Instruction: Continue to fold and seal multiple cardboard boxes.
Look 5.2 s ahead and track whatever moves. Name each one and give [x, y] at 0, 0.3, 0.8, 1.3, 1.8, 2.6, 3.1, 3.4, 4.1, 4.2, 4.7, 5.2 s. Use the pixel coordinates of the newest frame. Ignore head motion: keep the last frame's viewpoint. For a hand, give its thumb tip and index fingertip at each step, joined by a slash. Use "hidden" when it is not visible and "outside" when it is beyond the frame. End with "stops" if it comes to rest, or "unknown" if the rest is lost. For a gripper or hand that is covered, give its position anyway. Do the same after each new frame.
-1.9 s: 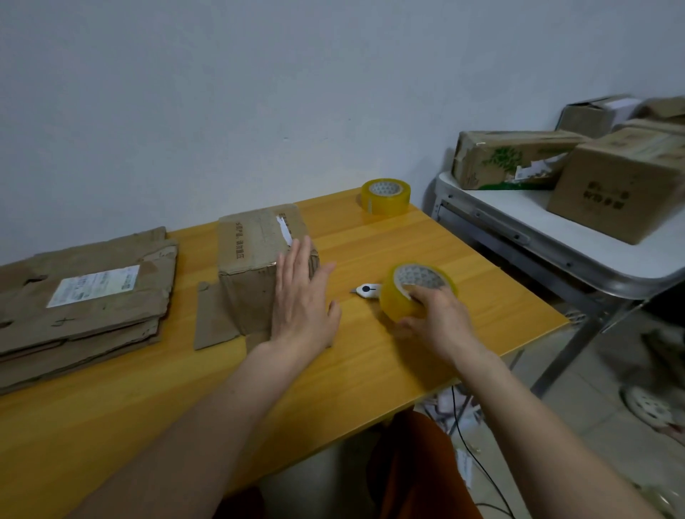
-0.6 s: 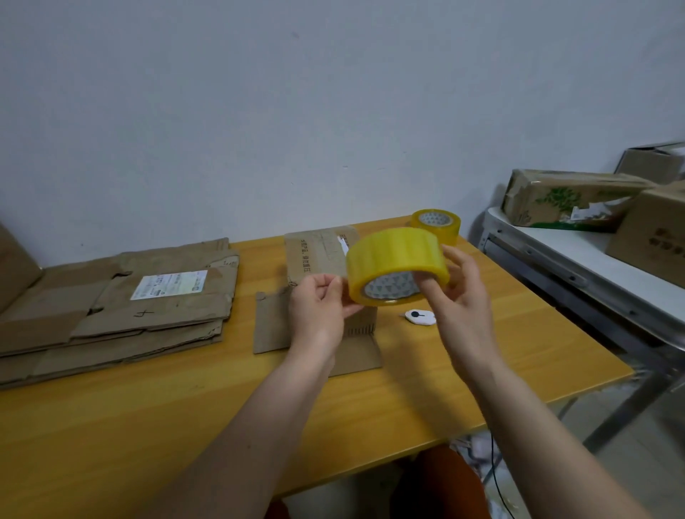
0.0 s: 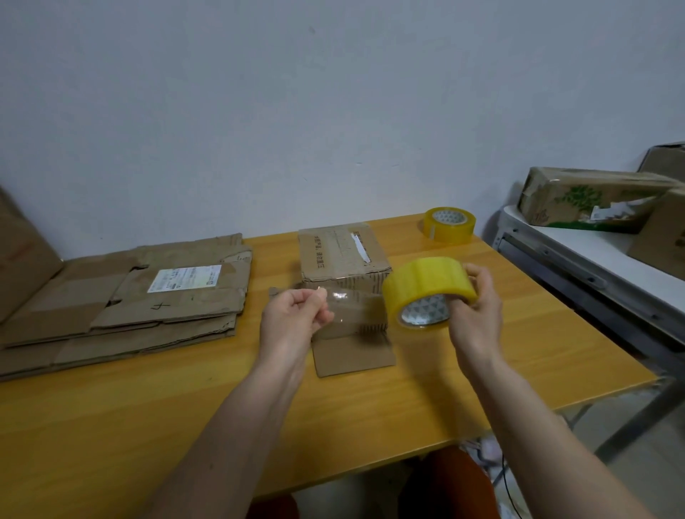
small cardboard box with a white label strip: [345, 289] [345, 289] [345, 289] [345, 283] [328, 287] [362, 271] [371, 261] [367, 260] [360, 257] stops
roll of yellowish clear packing tape: [429, 292] [446, 286] [438, 263] [418, 284] [401, 306] [349, 323] [349, 323] [349, 323] [347, 313] [344, 312] [346, 310] [342, 322]
small white box cutter: [434, 315] [434, 315] [434, 315] hidden hidden [424, 311] [432, 323] [416, 273] [345, 260] [343, 262] [340, 264] [375, 265]
left hand: [317, 292]/[320, 295] [282, 284]/[284, 289] [286, 272]/[288, 278] [299, 286]/[304, 291] [270, 277]/[271, 257] [350, 281]/[346, 249] [345, 279]/[339, 248] [348, 280]/[338, 243] [354, 295]/[330, 287] [350, 290]/[331, 285] [347, 279]/[332, 281] [345, 291]/[332, 292]
right hand: [448, 295]/[450, 269] [477, 295]/[466, 257] [466, 263]/[455, 230] [448, 281]/[427, 254] [435, 301]/[416, 273] [417, 292]/[417, 296] [429, 330]/[432, 319] [415, 277]/[411, 273] [347, 258]/[346, 258] [346, 260]/[341, 257] [345, 265]/[339, 257] [381, 268]/[371, 252]

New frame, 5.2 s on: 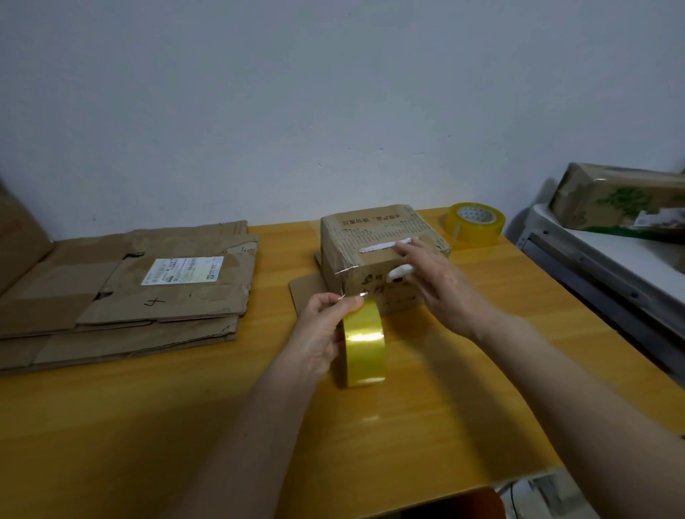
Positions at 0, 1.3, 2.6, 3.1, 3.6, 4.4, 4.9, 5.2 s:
small cardboard box with a white label strip: [380, 257] [380, 257] [380, 257] [380, 257] [380, 257] [346, 316] stops
roll of yellowish clear packing tape: [363, 341] [405, 381] [401, 384] [476, 354] [541, 352] [527, 354] stops
small white box cutter: [400, 272] [435, 340] stops
left hand: [365, 301]/[348, 299] [409, 343]/[389, 319] [386, 332]/[385, 337] [434, 307]/[442, 313] [351, 195]/[347, 195] [346, 274]/[347, 265] [350, 306]/[344, 294] [349, 345]/[325, 293]
right hand: [407, 276]/[396, 256] [406, 314]/[415, 327] [397, 332]/[401, 336] [451, 341]/[466, 322] [470, 327]/[478, 304] [376, 239]/[364, 255] [359, 309]/[364, 276] [359, 336]/[368, 275]

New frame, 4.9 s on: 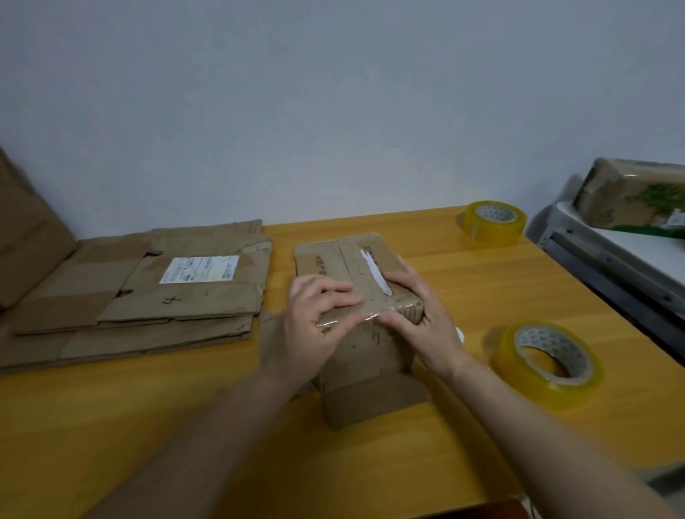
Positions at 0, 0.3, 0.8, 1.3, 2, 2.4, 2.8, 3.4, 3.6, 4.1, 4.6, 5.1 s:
small cardboard box with a white label strip: [356, 319] [356, 319] [347, 321] [346, 318] [346, 309] [349, 308] [354, 309] [358, 321] [362, 327] [354, 335] [364, 303] [362, 276]
left hand: [364, 309]/[358, 297] [363, 348]/[339, 295] [296, 340]/[321, 294] [290, 316]/[317, 299] [338, 308]/[321, 299] [353, 331]/[317, 296] [328, 289]/[332, 297] [373, 284]/[355, 256] [385, 303]/[374, 260] [371, 338]/[371, 302] [329, 271]/[327, 241] [316, 266]/[315, 268]
right hand: [374, 312]/[379, 277] [374, 340]/[383, 277] [319, 327]/[336, 281] [296, 332]/[320, 286] [365, 318]/[366, 275] [423, 301]/[413, 281] [379, 258]/[365, 256] [396, 291]/[382, 263] [373, 266]/[356, 263] [389, 245]/[392, 270] [410, 252]/[409, 242] [423, 289]/[420, 287]

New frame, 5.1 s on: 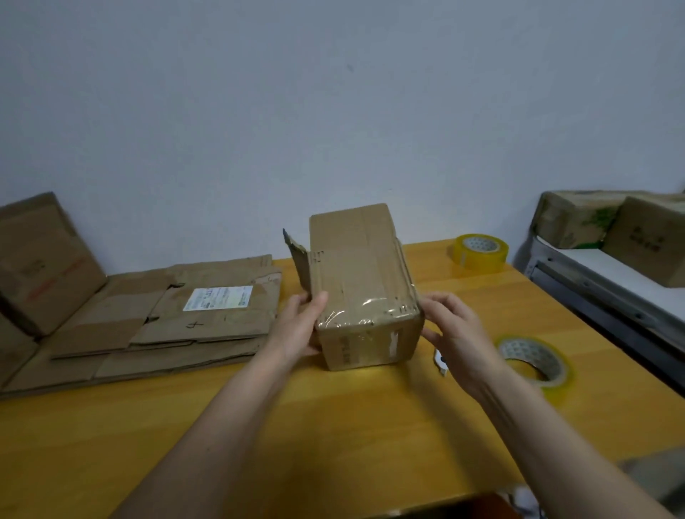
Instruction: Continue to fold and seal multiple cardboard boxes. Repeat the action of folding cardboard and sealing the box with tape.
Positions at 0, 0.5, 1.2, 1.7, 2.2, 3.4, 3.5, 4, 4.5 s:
small cardboard box with a white label strip: [362, 294] [373, 334] [362, 324] [56, 371] outside outside stops
cardboard box marked 4 with a shipping label: [177, 308] [177, 308] [177, 308] [177, 308] [177, 308] [196, 301] [204, 290] [285, 296] [306, 243]
left hand: [325, 284]/[323, 289] [290, 294]/[300, 301] [304, 312]/[294, 313] outside outside [233, 336]/[237, 338] [247, 315]/[254, 326] [274, 306]/[278, 297] [265, 236]/[268, 225]
right hand: [412, 303]/[410, 302] [444, 312]/[439, 318] [366, 311]/[374, 254] [171, 349]/[131, 297] outside [284, 316]/[271, 298] [300, 314]/[285, 291] [327, 364]/[349, 322] [347, 284]/[337, 291]

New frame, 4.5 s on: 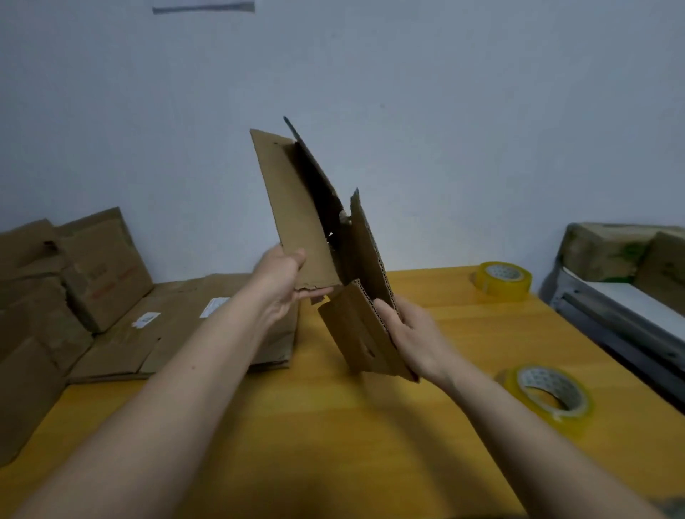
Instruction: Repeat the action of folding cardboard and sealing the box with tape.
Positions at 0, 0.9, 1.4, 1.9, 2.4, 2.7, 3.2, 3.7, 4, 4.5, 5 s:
cardboard box marked 4 with a shipping label: [337, 262] [373, 334] [385, 335] [380, 331] [380, 326] [385, 343] [396, 350] [414, 353] [421, 350] [403, 341] [392, 328]
left hand: [302, 254]/[305, 245] [280, 317]/[283, 307] [327, 312]/[331, 333] [344, 310]/[320, 321] [343, 317]/[342, 321] [348, 372]/[354, 380] [324, 356]/[265, 317] [374, 344]/[332, 296] [371, 350]/[357, 319] [377, 353]/[355, 313] [379, 354]/[351, 314]
right hand: [373, 300]/[364, 307] [440, 299]/[433, 292] [426, 310]/[429, 300] [413, 339]/[409, 332] [417, 356]/[411, 341] [440, 352]/[428, 335] [438, 349]/[430, 337] [483, 358]/[470, 315] [428, 349]/[447, 339] [392, 323]/[413, 260] [374, 310]/[396, 255]

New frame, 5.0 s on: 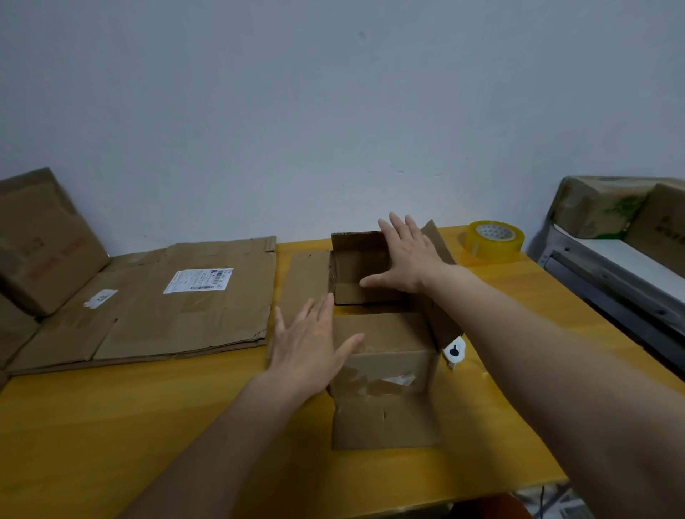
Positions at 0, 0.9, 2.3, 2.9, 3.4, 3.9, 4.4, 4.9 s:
roll of yellowish clear packing tape: [557, 377] [557, 377] [557, 377] [557, 377] [573, 364] [529, 288] [398, 309] [385, 315]
cardboard box marked 4 with a shipping label: [377, 334] [382, 332] [376, 363] [380, 355] [383, 352] [382, 351] [376, 358] [376, 358]
left hand: [363, 330]/[331, 286] [400, 363]/[364, 292] [453, 377]/[394, 309] [436, 363]/[425, 312] [434, 354]/[424, 307] [418, 342]/[395, 301] [353, 311]/[323, 261] [350, 296]/[353, 298]
right hand: [357, 279]/[380, 216] [378, 306]/[385, 256] [445, 292]/[449, 276] [452, 309]/[436, 291] [565, 383]/[557, 354] [487, 305]/[495, 270] [407, 325]/[404, 300] [386, 340]/[408, 312]

